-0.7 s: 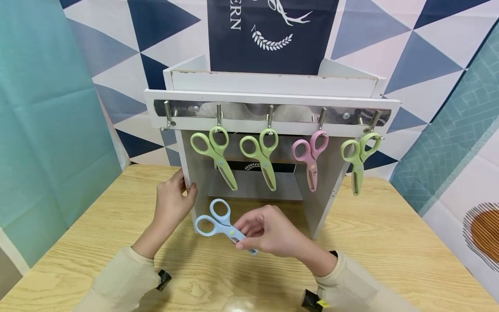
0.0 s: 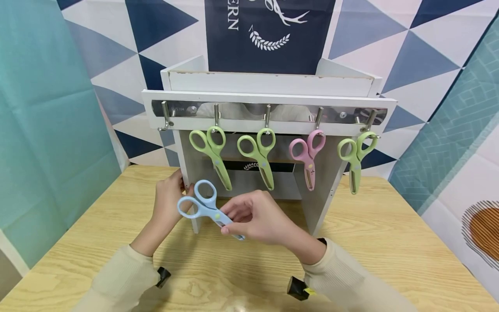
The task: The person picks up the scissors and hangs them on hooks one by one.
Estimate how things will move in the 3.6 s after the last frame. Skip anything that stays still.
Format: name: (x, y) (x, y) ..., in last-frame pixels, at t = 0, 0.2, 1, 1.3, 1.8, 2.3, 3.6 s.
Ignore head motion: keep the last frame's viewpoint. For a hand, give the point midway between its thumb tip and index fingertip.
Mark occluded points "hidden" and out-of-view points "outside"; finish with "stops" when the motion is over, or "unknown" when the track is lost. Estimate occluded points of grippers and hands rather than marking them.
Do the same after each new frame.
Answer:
light blue scissors: (211, 211) (205, 206) (183, 175) (173, 163) (169, 160) (170, 159) (168, 155)
right hand: (228, 227) (222, 220) (201, 190) (193, 180) (187, 175) (186, 174) (233, 221)

